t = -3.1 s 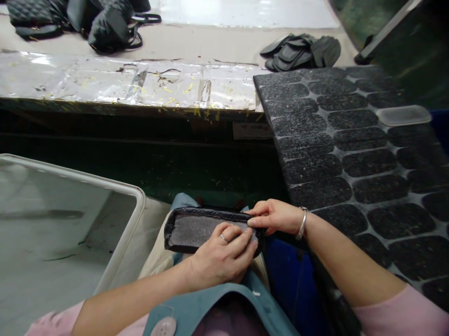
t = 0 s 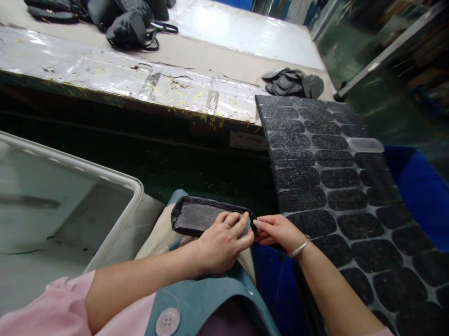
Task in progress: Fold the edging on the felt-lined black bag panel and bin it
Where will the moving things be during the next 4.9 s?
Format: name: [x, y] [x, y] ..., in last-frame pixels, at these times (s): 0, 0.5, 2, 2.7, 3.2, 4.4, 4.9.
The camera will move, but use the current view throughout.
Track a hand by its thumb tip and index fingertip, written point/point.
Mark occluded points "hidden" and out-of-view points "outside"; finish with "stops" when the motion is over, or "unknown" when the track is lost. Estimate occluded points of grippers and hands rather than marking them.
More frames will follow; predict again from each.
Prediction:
felt-lined black bag panel: [213, 219] [213, 219] [213, 219] [216, 218] [217, 223] [221, 225] [222, 225]
left hand: [244, 249]/[253, 230] [242, 249]/[253, 233] [245, 248]/[252, 232] [244, 248]/[251, 231] [175, 210]/[173, 200] [194, 186]/[203, 197] [198, 197]/[204, 201]
right hand: [251, 222]/[253, 231] [249, 223]/[255, 235] [244, 212]/[240, 213] [251, 215]/[247, 207] [251, 211]/[244, 207] stops

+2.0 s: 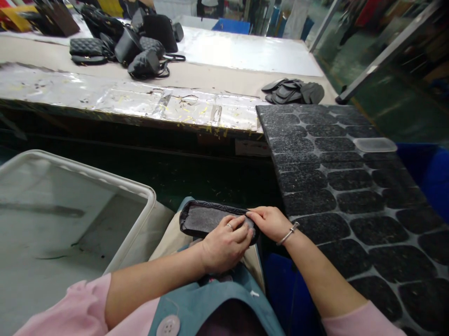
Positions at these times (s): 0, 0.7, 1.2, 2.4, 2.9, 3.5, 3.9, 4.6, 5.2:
felt-lined black bag panel: [217, 221] [221, 221] [222, 225] [226, 227] [227, 228] [225, 226] stops
left hand: [248, 248]/[255, 233] [248, 249]/[254, 232] [183, 212]/[181, 203] [200, 191]/[208, 201] [203, 201]/[209, 205] [192, 195]/[208, 199] [193, 203]/[204, 200] [188, 207]/[199, 200] [193, 203]/[200, 201]
right hand: [247, 215]/[244, 216] [254, 218]/[251, 211] [254, 214]/[248, 211] stops

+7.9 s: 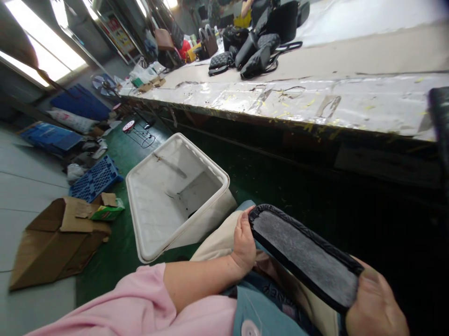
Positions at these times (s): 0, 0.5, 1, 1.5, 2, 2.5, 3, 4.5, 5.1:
felt-lined black bag panel: [304, 256] [303, 256] [302, 256] [303, 257] [301, 255] [304, 256] [299, 254] [284, 245] [299, 251]
left hand: [244, 213]/[254, 208] [247, 217]/[246, 219] [255, 224]/[243, 226] [246, 219]/[245, 226] [243, 206]/[254, 209] [242, 206]/[256, 211] [243, 216]/[255, 209] [245, 222]/[256, 211] [240, 211]/[255, 212]

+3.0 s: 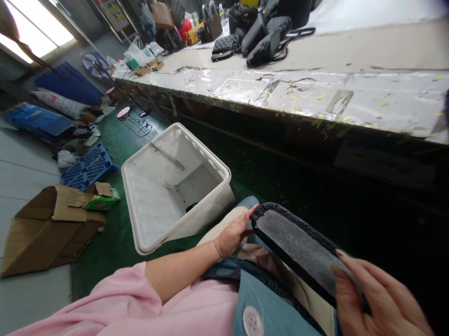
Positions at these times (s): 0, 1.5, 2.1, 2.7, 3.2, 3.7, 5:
felt-lined black bag panel: [306, 254] [292, 246] [305, 250] [307, 253] [305, 257] [303, 253] [301, 247]
left hand: [248, 213]/[259, 206] [250, 219]/[260, 208] [244, 208]/[259, 209] [249, 208]/[259, 211] [250, 208]/[260, 209] [254, 223]/[257, 209] [259, 229]/[259, 214]
right hand: [332, 274]/[338, 250] [258, 231]/[260, 231] [355, 253]/[367, 235] [348, 254]/[342, 234] [345, 251]/[335, 241] stops

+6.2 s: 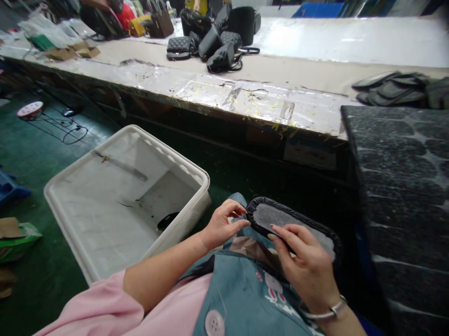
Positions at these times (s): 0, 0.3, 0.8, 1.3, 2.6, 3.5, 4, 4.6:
left hand: [250, 222]/[247, 215] [253, 222]/[249, 215] [253, 224]/[249, 214] [251, 223]/[251, 214] [252, 225]/[250, 216] [253, 216]/[245, 213] [257, 212]/[247, 206] [255, 214]/[246, 206]
right hand: [277, 237]/[274, 225] [261, 230]/[260, 225] [259, 228]/[261, 229] [259, 228]/[262, 230] [263, 230]/[264, 234] [263, 222]/[269, 203] [268, 225]/[274, 205] [343, 235]/[323, 226]

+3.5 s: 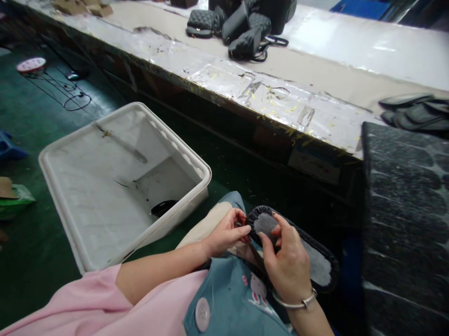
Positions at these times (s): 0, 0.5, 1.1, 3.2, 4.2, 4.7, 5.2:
felt-lined black bag panel: [293, 247] [297, 249] [291, 247] [284, 237] [292, 247] stops
left hand: [255, 226]/[246, 220] [258, 221]/[248, 213] [256, 224]/[248, 213] [282, 219]/[290, 212] [280, 260]/[300, 233] [282, 269]/[307, 236] [286, 268]/[306, 236]
right hand: [263, 234]/[273, 215] [268, 238]/[278, 219] [341, 259]/[320, 245] [334, 255]/[326, 245] [320, 246]/[305, 238] [304, 233]/[296, 231] [307, 251]/[311, 226]

